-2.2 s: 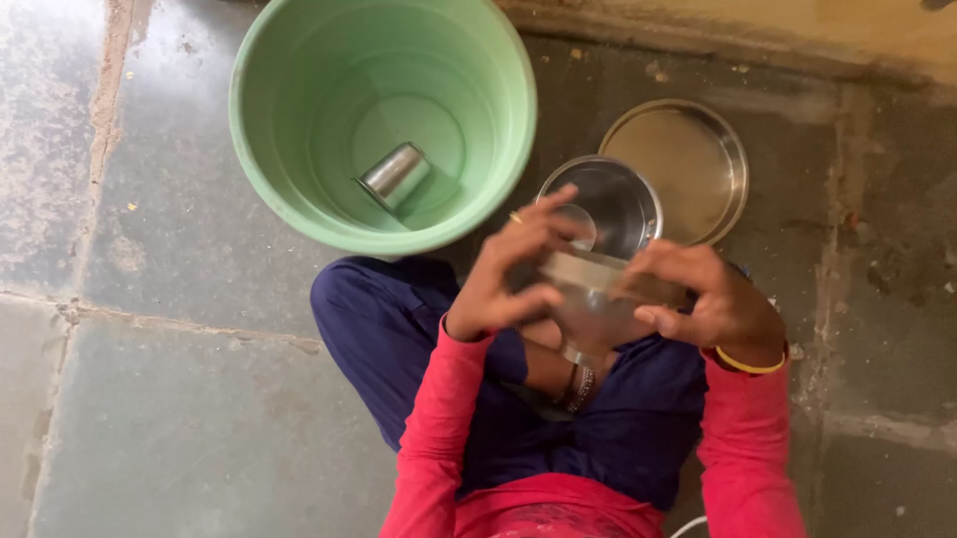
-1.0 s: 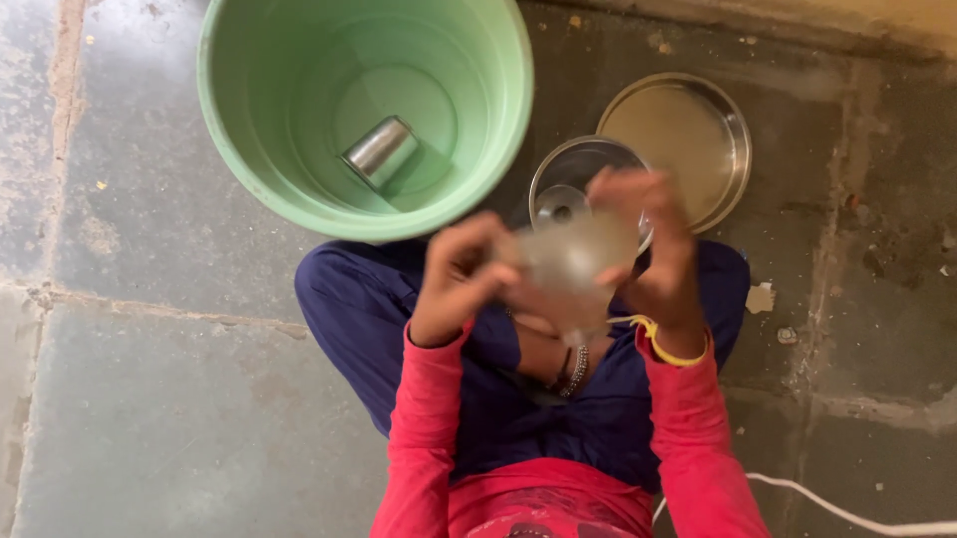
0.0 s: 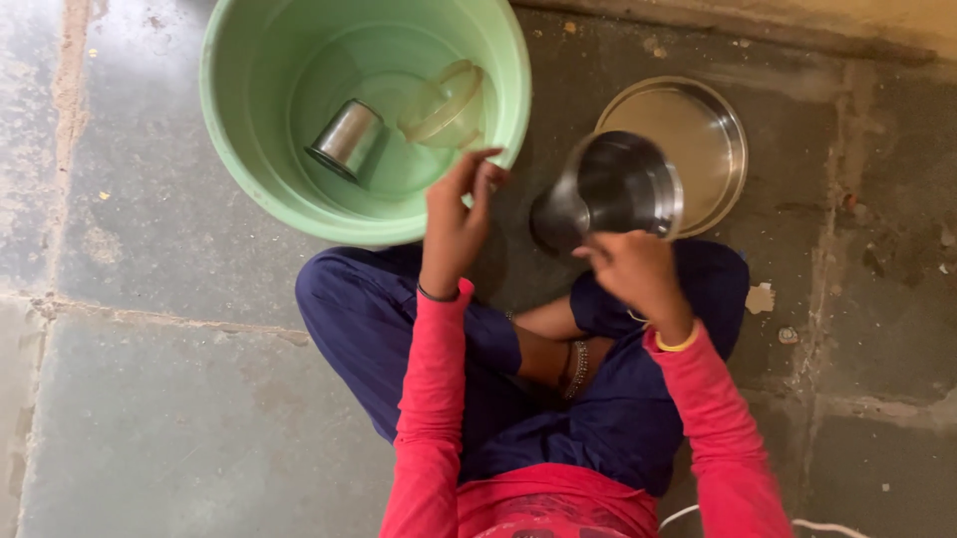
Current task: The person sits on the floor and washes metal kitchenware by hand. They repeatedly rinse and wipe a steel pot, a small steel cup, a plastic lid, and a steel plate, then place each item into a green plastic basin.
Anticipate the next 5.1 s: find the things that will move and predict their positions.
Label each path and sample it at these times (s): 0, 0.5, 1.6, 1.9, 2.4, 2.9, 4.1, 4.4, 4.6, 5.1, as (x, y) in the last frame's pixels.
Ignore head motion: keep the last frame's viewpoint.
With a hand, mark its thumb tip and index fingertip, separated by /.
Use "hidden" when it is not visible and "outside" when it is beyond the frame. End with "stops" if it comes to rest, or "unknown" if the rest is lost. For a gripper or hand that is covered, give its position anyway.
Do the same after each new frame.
steel mixer jar with black base: (610, 194) (608, 232) (575, 226) (564, 220) (562, 182) (594, 268) (553, 202) (541, 199) (552, 155) (305, 47)
left hand: (486, 176)/(495, 161) (488, 189)/(532, 168) (460, 184)/(496, 160) (457, 179)/(499, 161) (444, 179)/(495, 158) (583, 333)/(565, 307) (571, 258)/(564, 244) (558, 249)/(547, 245) (533, 240)/(531, 216) (365, 95)/(369, 83)
right hand: (578, 253)/(590, 248) (588, 288)/(580, 275) (524, 347)/(519, 272) (525, 339)/(521, 268) (584, 278)/(590, 262) (660, 298)/(624, 290) (567, 289)/(618, 162) (548, 274)/(597, 170) (590, 222)/(698, 141) (592, 258)/(630, 214)

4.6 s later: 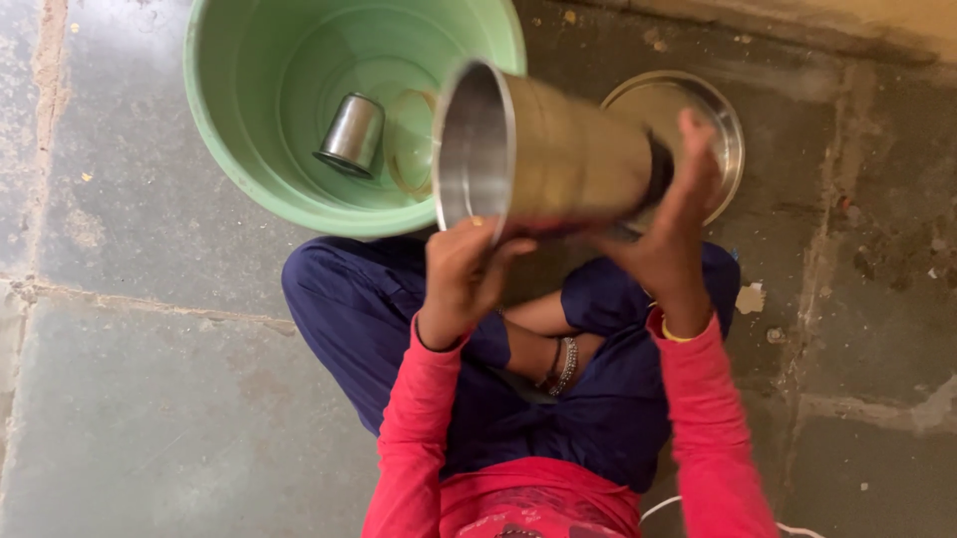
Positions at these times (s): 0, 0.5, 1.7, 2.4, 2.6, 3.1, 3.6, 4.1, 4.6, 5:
steel mixer jar with black base: (541, 155) (294, 33) (395, 36) stops
round steel plate: (673, 146) (673, 146) (680, 201) (609, 321) (564, 311) (591, 296) (682, 338) (620, 292) (443, 81) (476, 46)
left hand: (525, 240)/(523, 216) (356, 89)/(360, 76) (562, 255)/(563, 237) (488, 353)/(512, 316) (443, 349)/(468, 299) (457, 356)/(424, 255) (521, 341)/(543, 316) (499, 327)/(522, 303) (398, 135)/(411, 126) (476, 118)/(459, 75)
right hand: (585, 221)/(695, 140) (588, 255)/(627, 212) (617, 227)/(619, 208) (497, 401)/(488, 321) (541, 398)/(541, 313) (538, 390)/(515, 367) (609, 334)/(631, 272) (587, 296)/(662, 219) (553, 289)/(568, 247) (538, 297)/(546, 257)

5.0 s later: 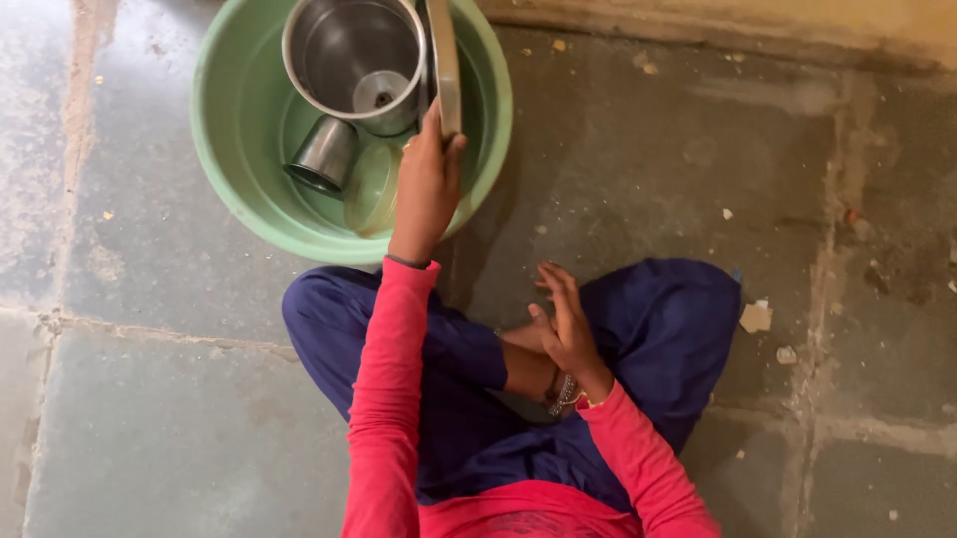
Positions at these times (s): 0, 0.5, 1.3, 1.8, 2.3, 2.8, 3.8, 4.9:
round steel plate: (441, 72) (441, 111) stops
small steel cup: (323, 154) (330, 141) (379, 214) (528, 295) (521, 283) (531, 293) (524, 295) (565, 103)
left hand: (459, 136)/(440, 97) (348, 165)/(294, 113) (375, 244)/(370, 210) (519, 289)/(531, 257) (497, 275)/(507, 253) (512, 276)/(509, 273) (528, 325)/(528, 314) (419, 201)/(413, 198)
right hand: (534, 307)/(541, 268) (529, 299)/(535, 262) (514, 331)/(521, 310) (501, 336)/(503, 309) (505, 321)/(505, 293) (579, 280)/(554, 267) (515, 328)/(537, 270) (552, 225)/(588, 177)

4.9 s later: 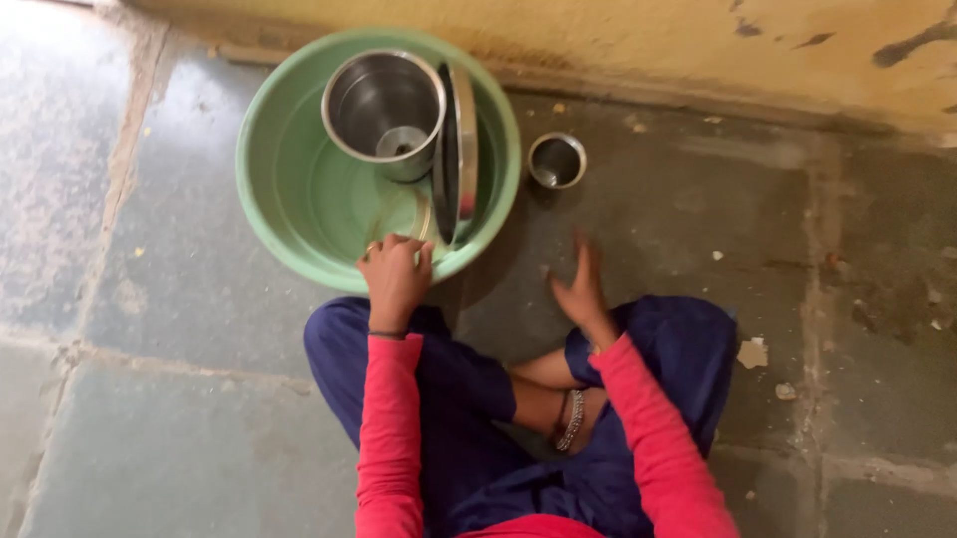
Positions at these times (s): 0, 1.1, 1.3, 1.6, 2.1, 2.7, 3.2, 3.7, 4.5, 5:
clear plastic dome lid: (404, 218) (561, 301) (553, 312) (557, 277) (555, 275) (564, 287) (544, 321) (559, 296) (637, 153) (636, 161)
left hand: (429, 247)/(423, 244) (505, 296)/(529, 263) (505, 300)/(536, 285) (507, 286)/(539, 278) (496, 283)/(554, 290) (516, 294)/(526, 272) (509, 289)/(513, 303) (512, 288)/(518, 280) (529, 303)/(522, 282) (528, 313)/(528, 301)
right hand: (550, 273)/(581, 230) (532, 366)/(536, 314) (536, 352)/(526, 325) (523, 345)/(528, 318) (560, 324)/(569, 297) (619, 293)/(595, 276) (584, 304)/(567, 281) (615, 296)/(603, 287) (615, 203)/(622, 160) (390, 180)/(366, 115)

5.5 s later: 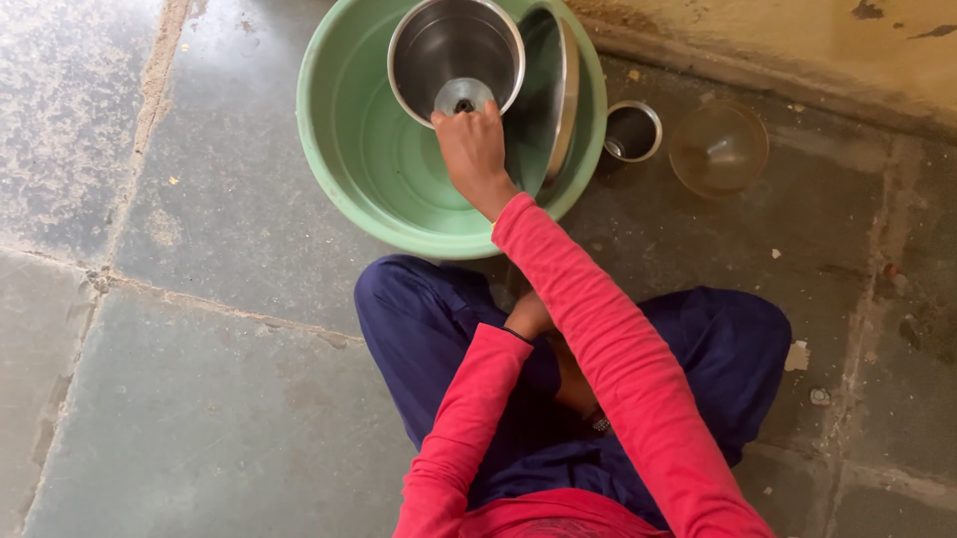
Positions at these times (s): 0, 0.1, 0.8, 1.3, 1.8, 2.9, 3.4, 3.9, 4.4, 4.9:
steel mixer jar with black base: (456, 63) (450, 70) (430, 84) (434, 90) (603, 173) (614, 314) (631, 305) (726, 420) (721, 496) (694, 469)
left hand: (589, 298)/(583, 279) (591, 297)/(587, 277) (590, 295)/(587, 276) (587, 286)/(579, 263) (564, 277)/(575, 233) (517, 258)/(567, 256) (521, 253)/(568, 247) outside/(704, 456) (686, 480)/(660, 480) (720, 534)/(710, 493)
right hand: (457, 131)/(445, 132) (456, 137)/(442, 136) (450, 152)/(423, 141) (445, 151)/(419, 138) (632, 251)/(640, 235) (545, 406)/(550, 342) (604, 389)/(601, 344) (737, 492)/(721, 455) (671, 525)/(786, 445) (656, 485)/(769, 399)

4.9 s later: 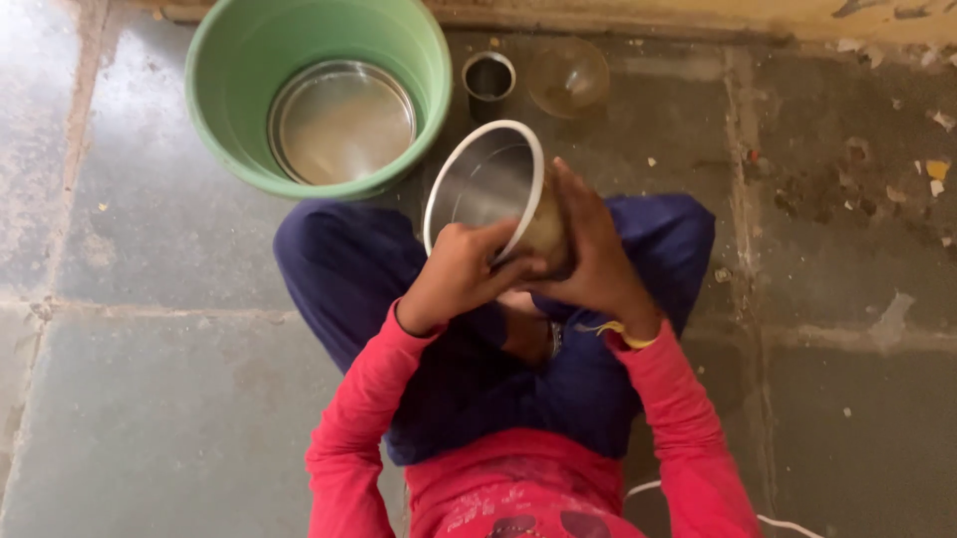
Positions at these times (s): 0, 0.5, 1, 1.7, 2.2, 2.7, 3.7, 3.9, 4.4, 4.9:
steel mixer jar with black base: (496, 202) (532, 133) (612, 111) (638, 104) (628, 109) (623, 123) (602, 63) stops
round steel plate: (342, 126) (342, 126) (342, 126) (342, 126) (352, 133) (331, 95) (528, 194) (487, 163) (494, 186) (501, 191)
left hand: (544, 266)/(533, 241) (528, 212)/(549, 193) (523, 189)/(539, 164) (306, 126)/(277, 122) (302, 138)/(292, 142) (266, 105)/(235, 88) (449, 206)/(464, 191) (403, 191)/(417, 165) (402, 189)/(400, 156) (424, 211)/(402, 152)
right hand: (524, 292)/(567, 169) (525, 219)/(537, 173) (562, 158)/(588, 150) (582, 146)/(590, 139) (579, 152)/(585, 145) (577, 176)/(583, 166) (457, 271)/(453, 212) (508, 294)/(496, 251) (464, 322)/(449, 265) (487, 322)/(459, 276)

